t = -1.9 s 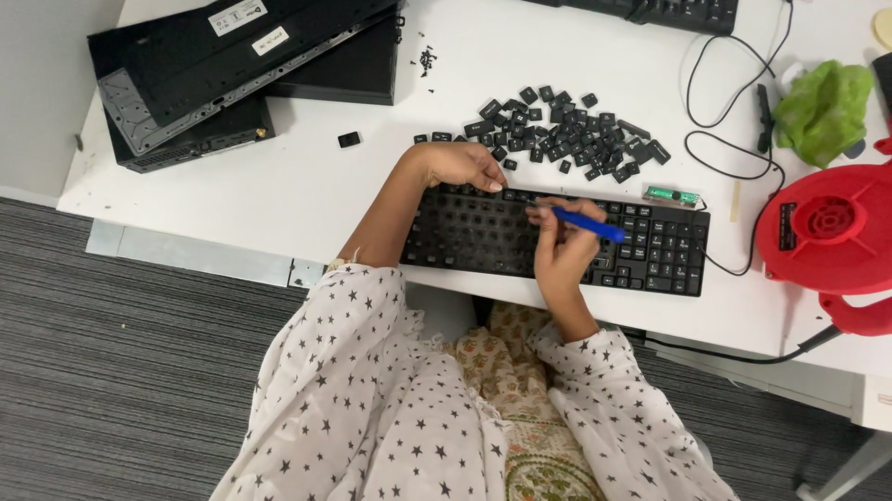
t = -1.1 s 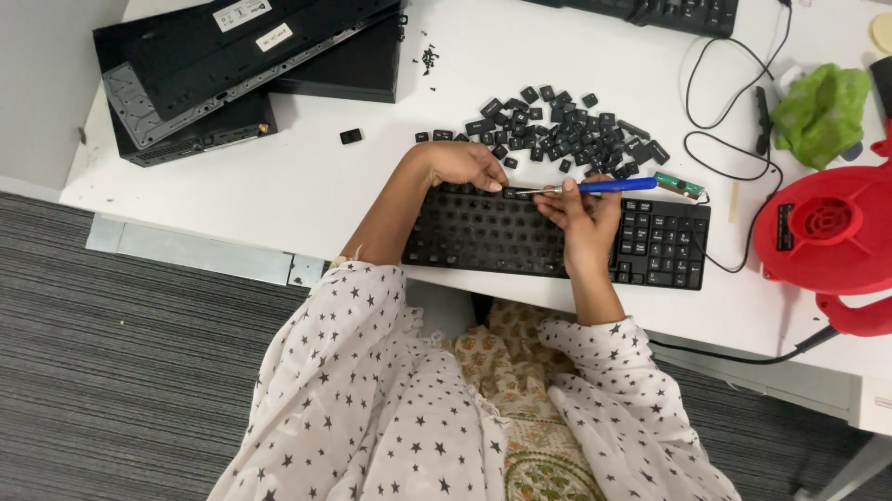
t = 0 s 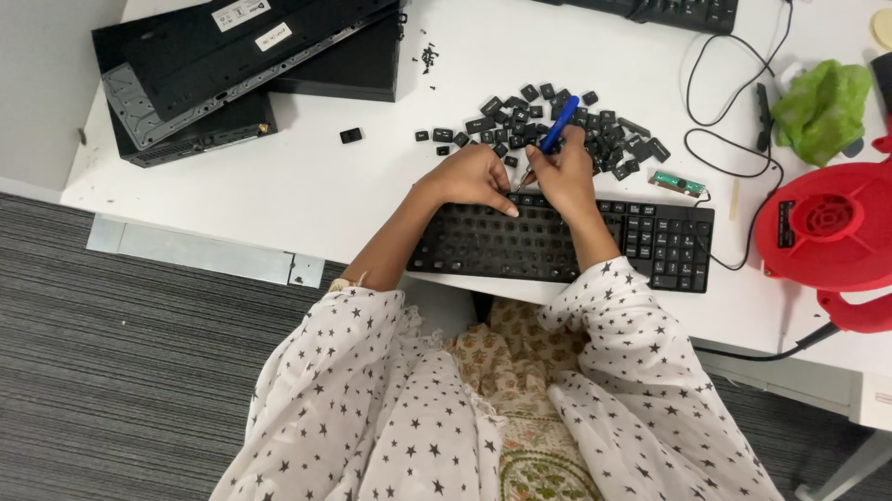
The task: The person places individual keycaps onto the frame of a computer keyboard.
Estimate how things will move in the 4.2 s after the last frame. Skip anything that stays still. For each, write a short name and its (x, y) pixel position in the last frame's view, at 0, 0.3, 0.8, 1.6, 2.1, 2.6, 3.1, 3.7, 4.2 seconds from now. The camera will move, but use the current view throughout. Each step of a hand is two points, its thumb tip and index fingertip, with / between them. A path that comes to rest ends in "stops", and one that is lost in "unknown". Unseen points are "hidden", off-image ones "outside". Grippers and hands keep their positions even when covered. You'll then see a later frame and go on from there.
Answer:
blue-handled screwdriver: (549, 141) (605, 104) (691, 138) (688, 147) stops
left hand: (510, 217)/(501, 196) (510, 218)/(503, 193) (486, 276)/(507, 180) (486, 292)/(504, 179) (487, 289)/(510, 180) (486, 291)/(508, 179) (488, 288)/(509, 181) (483, 288)/(507, 205) (515, 260)/(517, 187)
right hand: (530, 145)/(557, 130) (586, 116)/(606, 100) (688, 156)/(706, 151) (597, 175)/(589, 162) (508, 159)/(530, 195) (504, 159)/(522, 201) (503, 166)/(518, 194) (517, 159)/(520, 176) (523, 161)/(514, 184)

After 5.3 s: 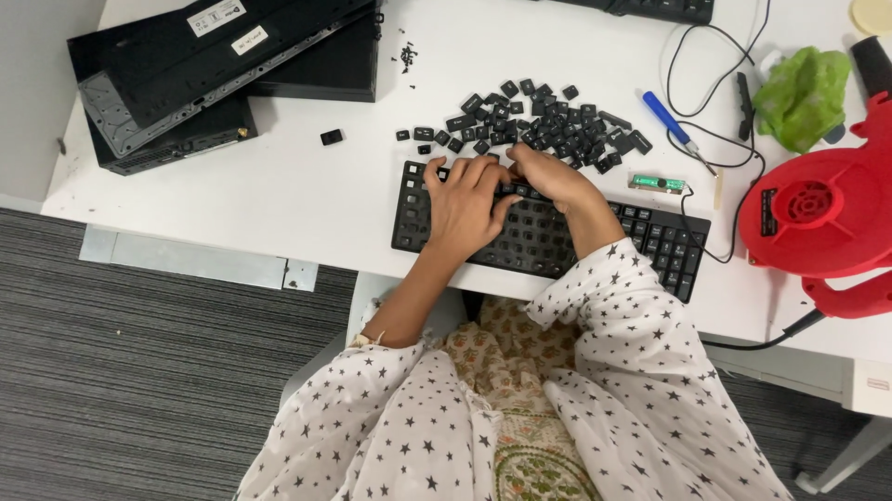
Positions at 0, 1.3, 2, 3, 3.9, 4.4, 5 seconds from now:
left hand: (516, 193)/(503, 179) (509, 198)/(491, 182) (504, 212)/(490, 186) (530, 220)/(493, 168) (547, 259)/(498, 180) (545, 264)/(486, 180) (544, 265)/(488, 180)
right hand: (517, 151)/(511, 158) (515, 164)/(510, 177) (511, 196)/(504, 185) (519, 166)/(525, 155) (612, 180)/(613, 169) (527, 194)/(525, 182) (528, 198)/(517, 182)

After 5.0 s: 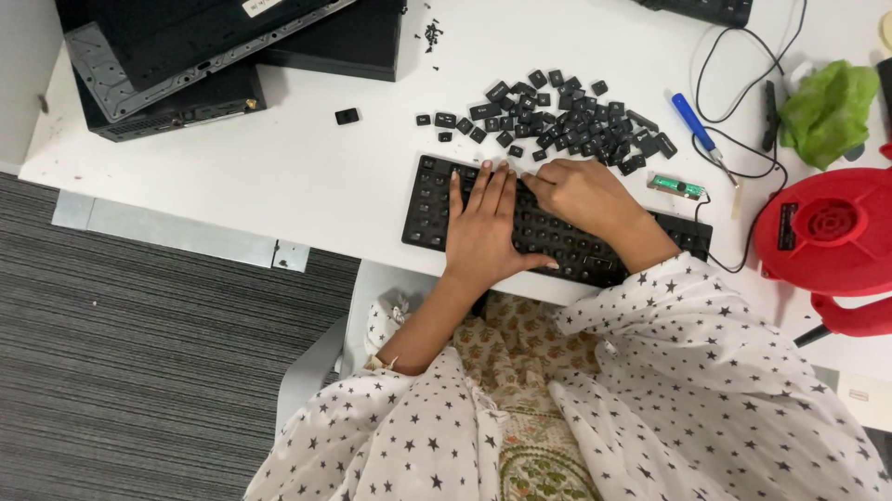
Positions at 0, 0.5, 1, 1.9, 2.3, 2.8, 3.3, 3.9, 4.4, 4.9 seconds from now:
right hand: (544, 195)/(533, 177) (544, 194)/(531, 182) (537, 198)/(530, 185) (527, 197)/(523, 184) (531, 196)/(529, 182) (530, 201)/(537, 183) (574, 146)/(584, 140) (560, 172)/(556, 152) (562, 197)/(548, 185) (553, 215)/(546, 188)

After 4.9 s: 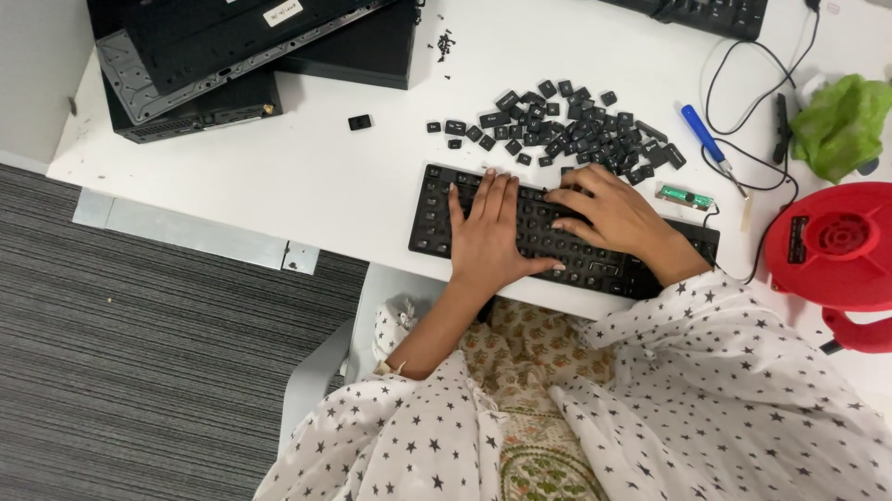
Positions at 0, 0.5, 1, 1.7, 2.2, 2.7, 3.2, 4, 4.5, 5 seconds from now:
left hand: (557, 270)/(510, 183) (558, 269)/(510, 180) (557, 268)/(509, 181) (560, 264)/(514, 178) (560, 262)/(514, 176) (561, 262)/(516, 177) (558, 264)/(514, 178) (559, 269)/(515, 183) (559, 268)/(516, 184) (565, 219)/(551, 181)
right hand: (558, 224)/(552, 197) (543, 218)/(544, 196) (566, 192)/(552, 184) (549, 166)/(559, 180) (548, 174)/(556, 192) (552, 188)/(554, 193) (540, 193)/(552, 201) (577, 192)/(565, 184) (588, 176)/(581, 182) (596, 182)/(577, 198)

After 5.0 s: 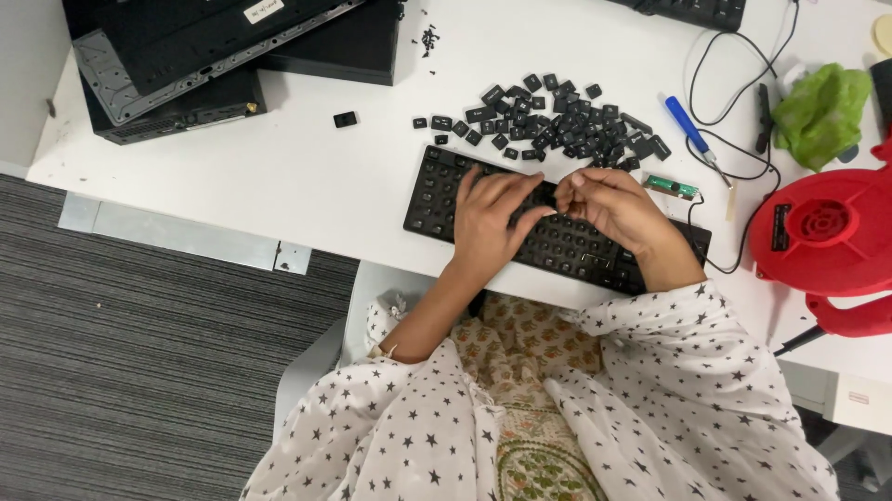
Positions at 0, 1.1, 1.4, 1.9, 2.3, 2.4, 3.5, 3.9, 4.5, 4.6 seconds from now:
left hand: (550, 212)/(535, 175) (380, 175)/(371, 171) (508, 211)/(504, 200) (548, 275)/(512, 192) (558, 279)/(510, 181) stops
right hand: (580, 174)/(562, 191) (556, 189)/(550, 174) (553, 170)/(555, 158) (561, 180)/(563, 173) (554, 167)/(560, 177) (554, 161)/(558, 176) (539, 188)/(553, 200) (552, 186)/(549, 196) (556, 180)/(555, 199) (551, 179)/(551, 192)

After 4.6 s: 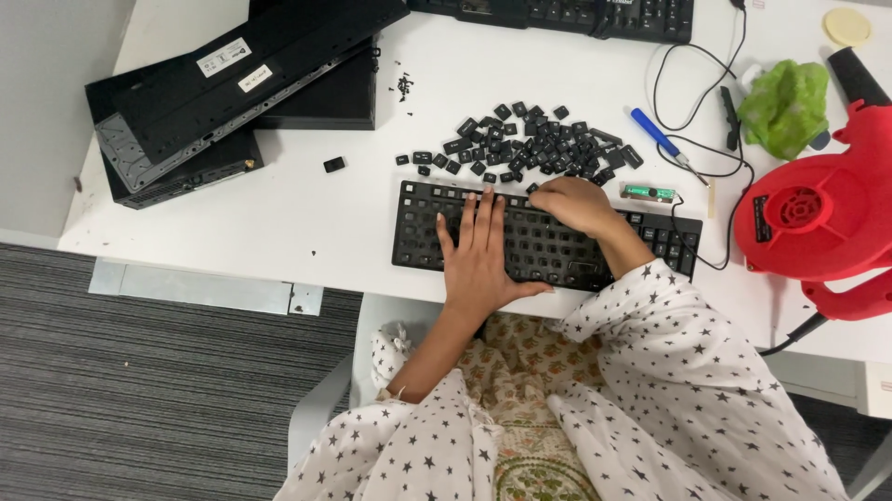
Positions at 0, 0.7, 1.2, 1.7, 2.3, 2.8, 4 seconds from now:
right hand: (534, 199)/(537, 211) (531, 203)/(543, 201) (534, 216)/(536, 193) (534, 196)/(537, 179) (556, 196)/(562, 191) (548, 180)/(566, 205) (547, 201)/(558, 214)

